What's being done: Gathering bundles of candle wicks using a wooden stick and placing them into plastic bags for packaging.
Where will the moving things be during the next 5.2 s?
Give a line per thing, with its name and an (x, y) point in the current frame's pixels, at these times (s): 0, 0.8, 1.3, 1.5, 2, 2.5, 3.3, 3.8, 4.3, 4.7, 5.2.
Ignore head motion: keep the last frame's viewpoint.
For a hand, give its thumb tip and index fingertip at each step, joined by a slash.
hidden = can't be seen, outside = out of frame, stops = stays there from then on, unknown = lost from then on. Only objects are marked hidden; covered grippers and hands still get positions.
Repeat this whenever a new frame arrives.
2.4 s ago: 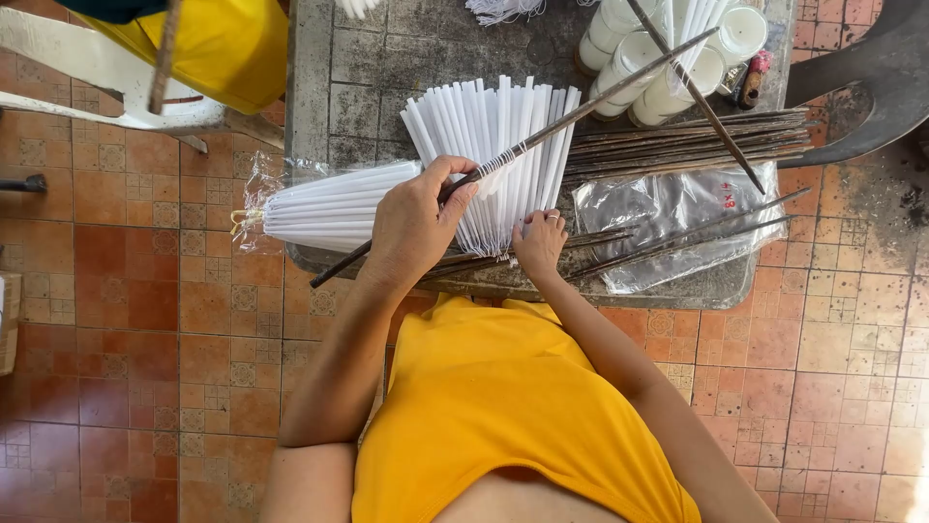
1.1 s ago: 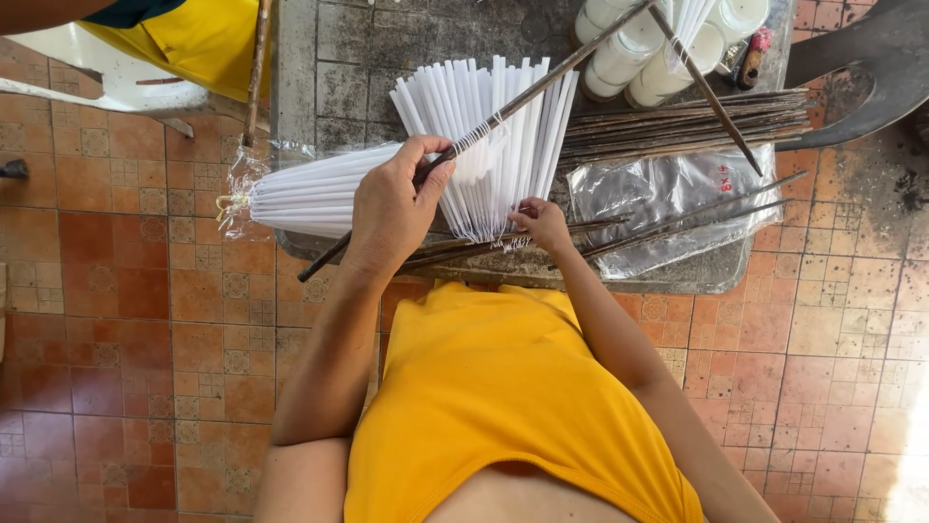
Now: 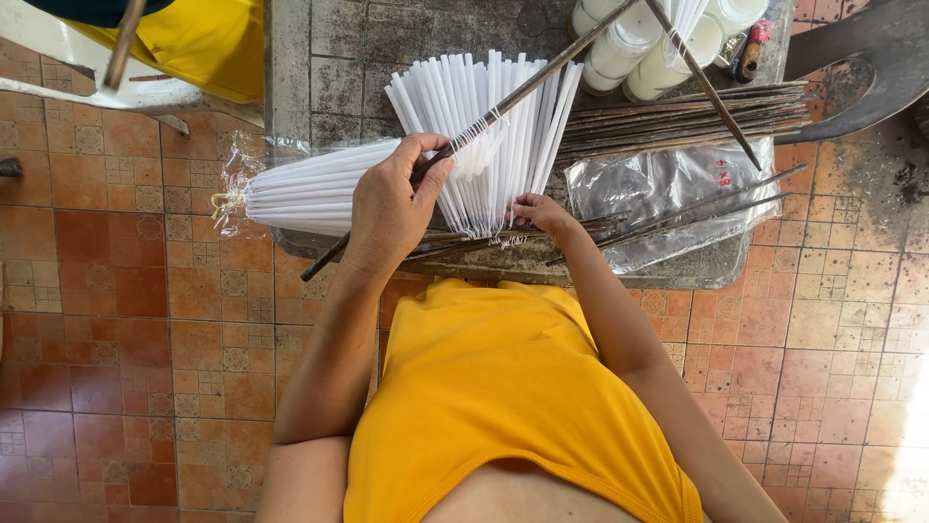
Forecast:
long dark wooden stick: (493, 116) (491, 116) (488, 115) (488, 111) (483, 111) (487, 146) (424, 174) (364, 170) (421, 218) (405, 178) (388, 162)
large bunch of white candles: (472, 151) (472, 152) (469, 153) (469, 150) (464, 150) (467, 175) (406, 205) (290, 237) (371, 273) (385, 211) (384, 205)
light brown wooden stick: hidden hidden hidden hidden hidden hidden hidden (522, 170) outside (583, 45) (596, 25)
small bunch of white candles: hidden hidden hidden hidden hidden hidden hidden (451, 143) (578, 72) (572, 104) (609, 73)
single white candle: hidden hidden hidden hidden (583, 116) (604, 154) hidden hidden hidden hidden hidden
left hand: (441, 158)/(446, 145) (439, 157)/(444, 145) (437, 157)/(442, 145) (438, 156)/(443, 143) (434, 154)/(438, 145) (461, 172)/(465, 151) (380, 208)/(383, 175) (271, 260)/(261, 203) (346, 257)/(351, 236) (372, 195)/(352, 208) (368, 176)/(350, 191)
right hand: (510, 207)/(510, 207) (511, 206)/(510, 208) (514, 201)/(509, 211) (520, 188)/(508, 207) (521, 198)/(526, 210) (491, 179)/(467, 142) (503, 224)/(513, 210) (523, 177)/(520, 174) outside (697, 25)/(708, 14) (707, 8)/outside

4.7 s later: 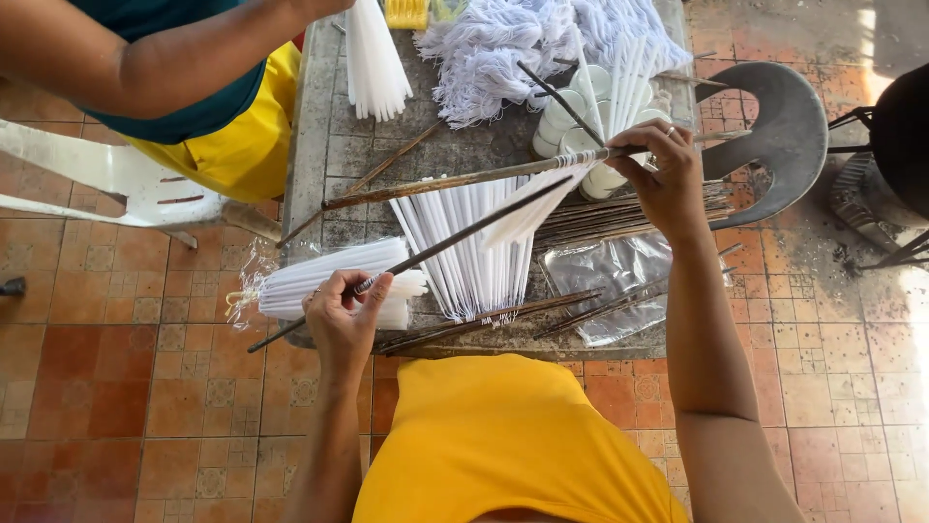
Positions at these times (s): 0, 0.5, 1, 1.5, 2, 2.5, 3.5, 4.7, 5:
long dark wooden stick: (414, 261) (400, 250) (418, 236) (541, 208) (600, 241) (608, 206) (558, 201) (528, 211) (499, 262)
large bunch of white candles: (398, 288) (397, 284) (412, 265) (509, 241) (549, 266) (571, 249) (539, 242) (474, 258) (414, 295)
light brown wooden stick: (537, 166) (544, 153) (564, 178) (468, 207) (591, 265) (667, 309) (653, 297) hidden hidden
small bunch of white candles: (534, 203) (558, 182) (541, 210) (525, 236) hidden hidden hidden hidden hidden
brown wooden stick: hidden hidden hidden hidden hidden hidden hidden (516, 313) (526, 238)
small bunch of white candles: hidden hidden hidden hidden hidden hidden hidden (429, 227) (444, 206)
left hand: (389, 275)/(371, 287) (385, 261)/(370, 274) (412, 244)/(389, 249) (496, 250)/(489, 241) (547, 268)/(530, 275) (547, 238)/(524, 264) (507, 245)/(493, 274) (452, 262)/(435, 264) (376, 310)/(362, 306)
right hand: (609, 151)/(614, 144) (613, 141)/(619, 136) (611, 165)/(606, 155) (533, 223)/(525, 220) (637, 277)/(634, 273) (710, 323)/(706, 317) (691, 289)/(676, 280) (510, 314)/(518, 311) (534, 251)/(535, 260)

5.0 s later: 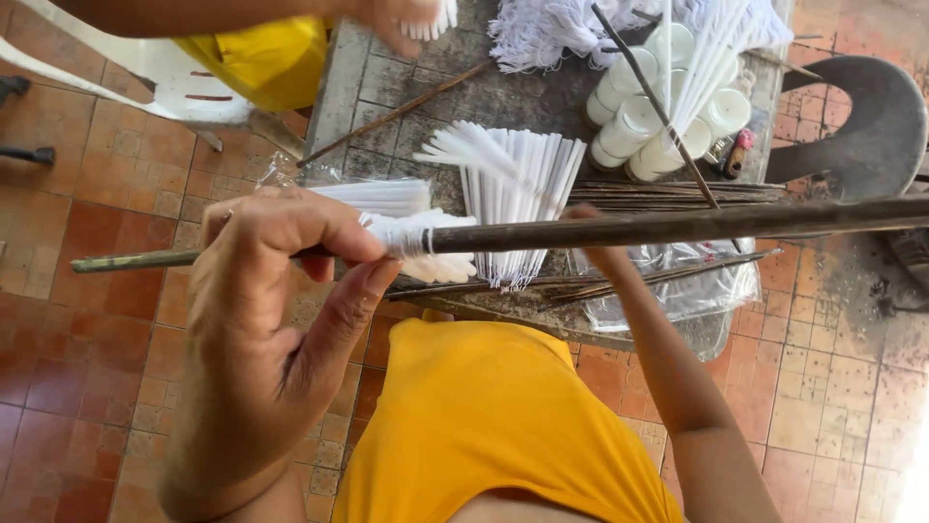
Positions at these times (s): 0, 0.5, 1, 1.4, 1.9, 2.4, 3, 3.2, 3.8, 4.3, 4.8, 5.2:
long dark wooden stick: (537, 235) (489, 239) (461, 207) (470, 202) (488, 198) (588, 206) (677, 209) (679, 210) (671, 207) (654, 191) (580, 185) (544, 198)
large bunch of white candles: (428, 254) (443, 259) (443, 229) (452, 235) (469, 227) (559, 239) (614, 242) (619, 245) (638, 245) (618, 240) (555, 243) (520, 253)
brown wooden stick: (559, 208) (594, 82) (667, 130) (692, 136) (720, 172) (537, 198) (743, 339) (741, 337) (673, 299) hidden hidden hidden
small bunch of white candles: (479, 157) (586, 157) (635, 169) (649, 182) (630, 199) (571, 237) hidden hidden hidden hidden hidden hidden
thin dark wooden stick: (658, 108) (658, 108) (658, 108) (658, 108) (658, 108) (658, 108) (658, 108) (658, 108) (658, 108) (658, 108) (667, 125) (667, 106)
few white candles: (700, 65) (700, 65) (700, 65) (700, 65) (700, 65) (700, 65) (700, 65) (700, 65) (700, 65) (700, 65) (714, 65) outside
left hand: (381, 264)/(366, 256) (433, 252)/(424, 241) (428, 220)/(413, 218) (439, 213)/(427, 213) (467, 205)/(451, 197) (533, 234)/(533, 220) (576, 259)/(582, 252) (580, 258)/(584, 252) (587, 263)/(588, 256) (573, 253)/(571, 250) (521, 260)/(522, 254) (489, 247)/(485, 219)
right hand: (564, 224)/(563, 234) (659, 141)/(669, 135) (755, 150)/(750, 143) (771, 152)/(771, 141) (745, 174)/(752, 158) (596, 233)/(589, 216) (716, 356)/(722, 350) (694, 344)/(698, 345) (650, 295)/(654, 305) (691, 207)/(695, 222) (677, 144)/(684, 143) outside

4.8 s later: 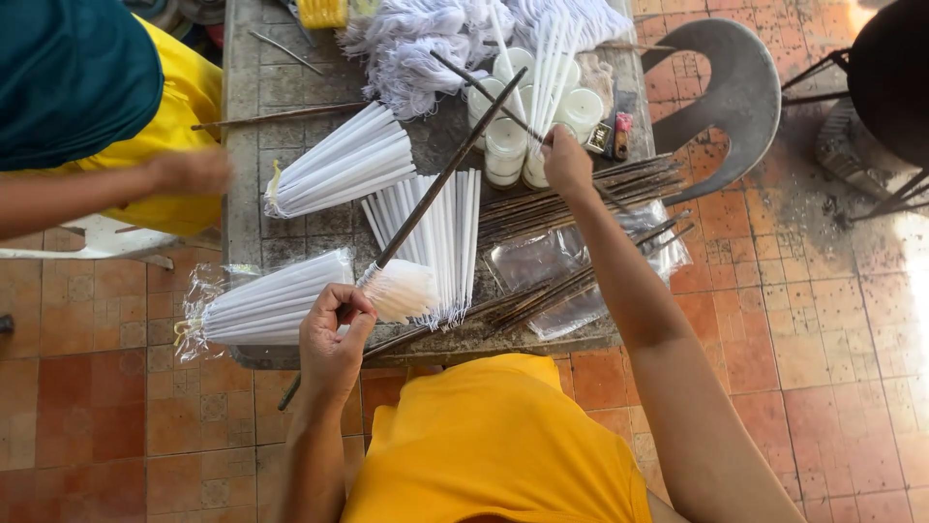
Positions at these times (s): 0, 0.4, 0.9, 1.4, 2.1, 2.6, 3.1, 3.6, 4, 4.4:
long dark wooden stick: (406, 230) (363, 255) (325, 286) (321, 300) (350, 267) (388, 253) (404, 233) (424, 229) (434, 233) (435, 233)
large bunch of white candles: (401, 289) (359, 312) (322, 339) (317, 347) (334, 326) (380, 305) (373, 293) (422, 272) (431, 274) (436, 270)
thin dark wooden stick: (533, 134) (508, 124) (451, 101) (434, 182) (383, 175) (390, 255) (641, 277) (629, 280) (623, 292) (615, 284)
few white candles: (546, 73) (537, 10) (469, 187) (460, 204) (414, 220) (405, 284) hidden hidden hidden hidden
left hand: (373, 314)/(369, 309) (322, 316)/(316, 290) (285, 330)/(290, 320) (285, 334)/(290, 330) (317, 326)/(313, 327) (366, 325)/(361, 326) (361, 319)/(353, 329) (383, 310)/(372, 324) (399, 305)/(387, 321) (402, 308)/(390, 324)
right hand: (541, 150)/(547, 147) outside (527, 96)/(527, 85) (489, 175)/(486, 157) (439, 213)/(427, 199) (454, 272)/(444, 260) (644, 269)/(631, 274) (636, 270)/(643, 270) (637, 276)/(643, 279) (642, 264)/(635, 267)

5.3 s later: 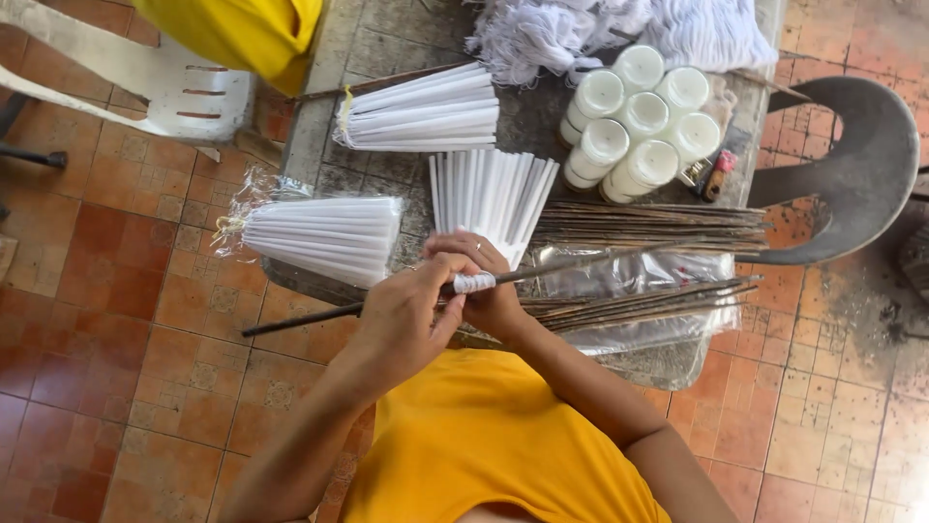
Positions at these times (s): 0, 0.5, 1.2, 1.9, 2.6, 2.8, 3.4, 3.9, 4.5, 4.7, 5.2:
long dark wooden stick: (479, 282) (448, 270) (287, 149) (276, 144) (393, 26) (393, 128) (409, 183) stops
large bunch of white candles: (473, 283) (432, 273) (236, 157) (210, 161) (378, 17) (407, 59) (416, 106) stops
white candle bundle with yellow string: (421, 112) (421, 112) (419, 112) (425, 67) (481, 272) (470, 249) (465, 232) (460, 218) (420, 192) (398, 193) (390, 187)
reddish brown wooden stick: (380, 81) (380, 81) (380, 81) (380, 81) (380, 81) (380, 81) (380, 81) (380, 81) (330, 104) (326, 134) (267, 91)
left hand: (464, 295)/(471, 271) (376, 268)/(379, 235) (107, 131)/(109, 113) (73, 119)/(73, 94) (335, 8)/outside (372, 111)/(375, 102) (359, 97)/(352, 109) (358, 69)/(355, 69) (308, 96)/(309, 90) (331, 114)/(318, 104) (231, 81)/(236, 85)
right hand: (442, 304)/(459, 236) (368, 281)/(377, 260) (342, 130)/(338, 109) outside (519, 220)/(516, 192) (524, 197)/(500, 220) (526, 195)/(518, 224) (488, 218)/(500, 194) (408, 166)/(407, 142) (356, 86)/(379, 140) (362, 114)/(383, 160)

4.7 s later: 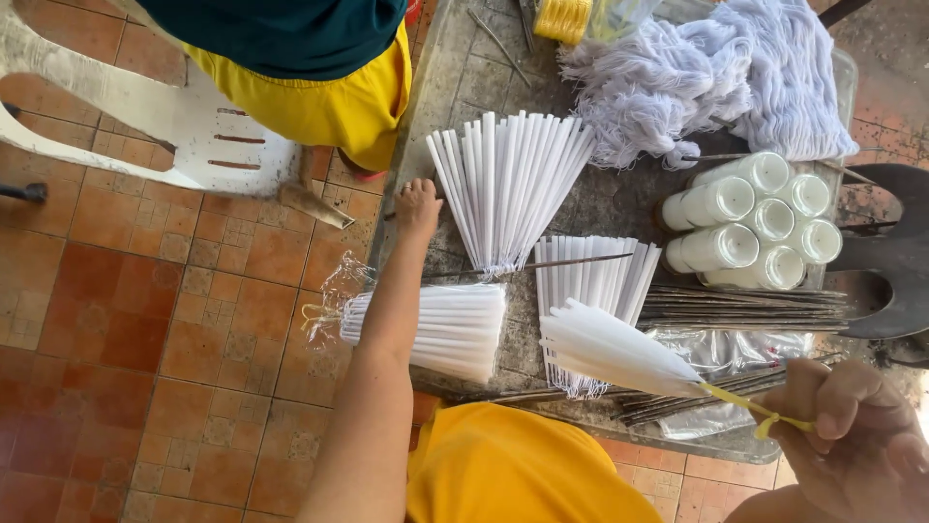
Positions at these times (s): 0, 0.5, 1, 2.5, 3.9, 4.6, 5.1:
white candle bundle with yellow string: (617, 349) (608, 353) (741, 438) outside (589, 477) outside outside
reddish brown wooden stick: (414, 208) (384, 193) (532, 367) hidden hidden hidden hidden
left hand: (442, 201)/(428, 189) (381, 193)/(381, 195) (457, 353)/(448, 365) outside (575, 464)/(584, 440) outside/(428, 497) outside/(238, 440)
right hand: (898, 434)/(831, 437) (911, 469)/(840, 461) outside outside (623, 491)/(581, 476) outside outside

